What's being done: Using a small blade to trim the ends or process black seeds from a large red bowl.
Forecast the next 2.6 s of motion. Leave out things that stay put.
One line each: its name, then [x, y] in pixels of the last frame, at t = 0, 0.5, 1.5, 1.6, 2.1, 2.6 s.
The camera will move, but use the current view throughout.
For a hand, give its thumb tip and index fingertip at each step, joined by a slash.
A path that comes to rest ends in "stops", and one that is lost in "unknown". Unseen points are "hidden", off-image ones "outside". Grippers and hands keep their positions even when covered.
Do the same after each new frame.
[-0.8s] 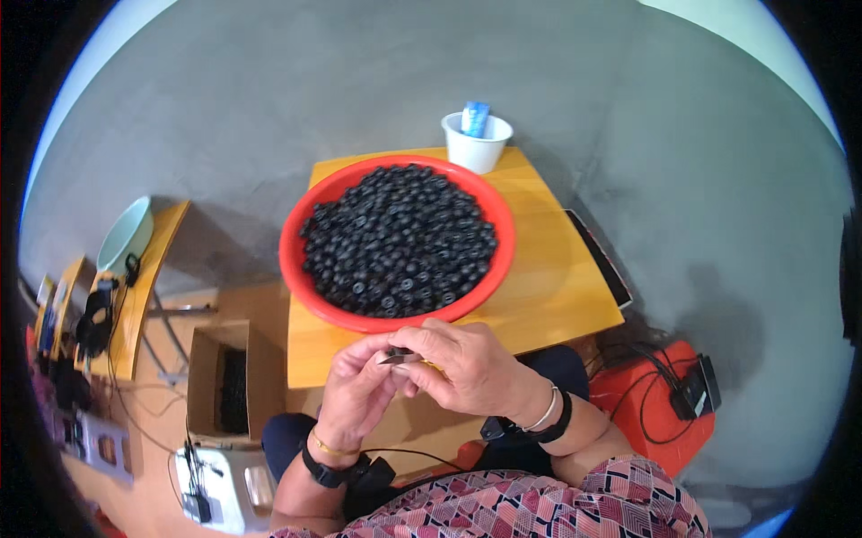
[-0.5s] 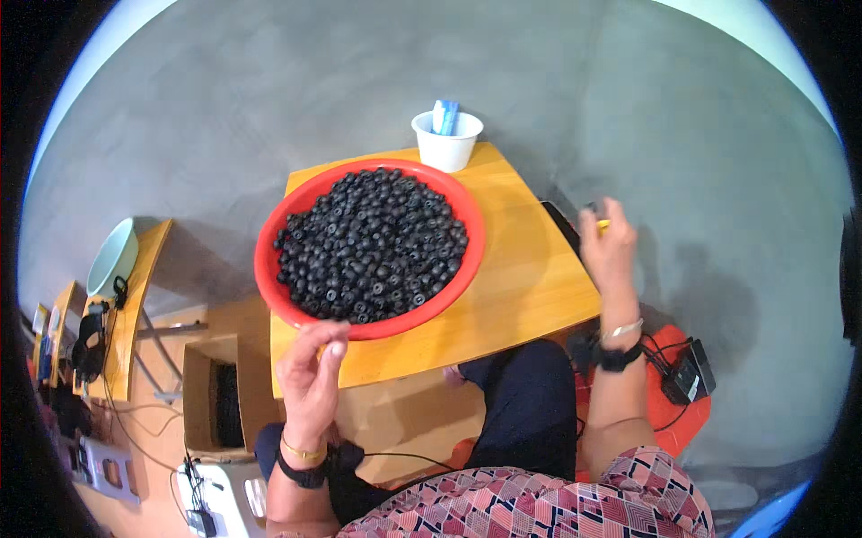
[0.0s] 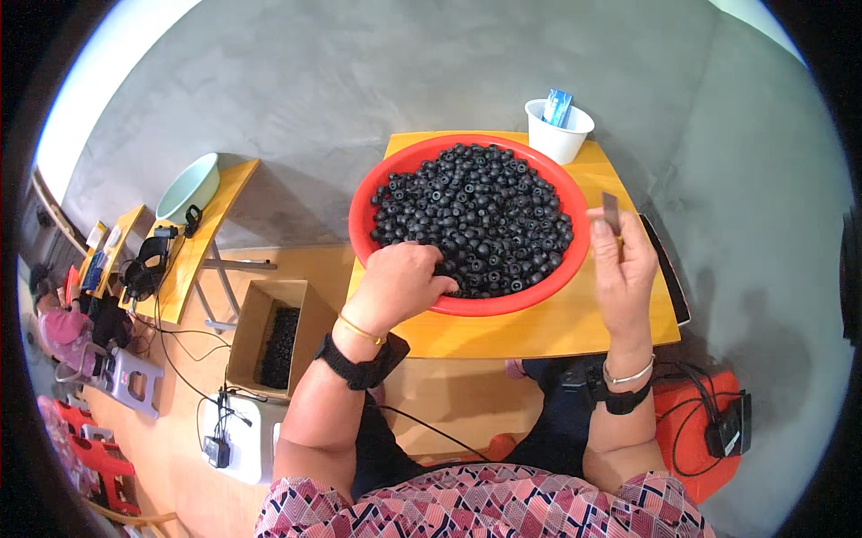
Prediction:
small blade with yellow handle: [612, 218] [542, 235] [473, 305] [473, 306] [469, 314] [471, 319]
left hand: [443, 284]/[433, 263] [456, 279]/[464, 270] [433, 305]/[444, 289] [434, 306]/[447, 289] stops
right hand: [602, 222]/[594, 218] [529, 244]/[521, 241] [458, 315]/[454, 294] [460, 314]/[455, 295] [460, 316]/[455, 302] [460, 318]/[454, 308]

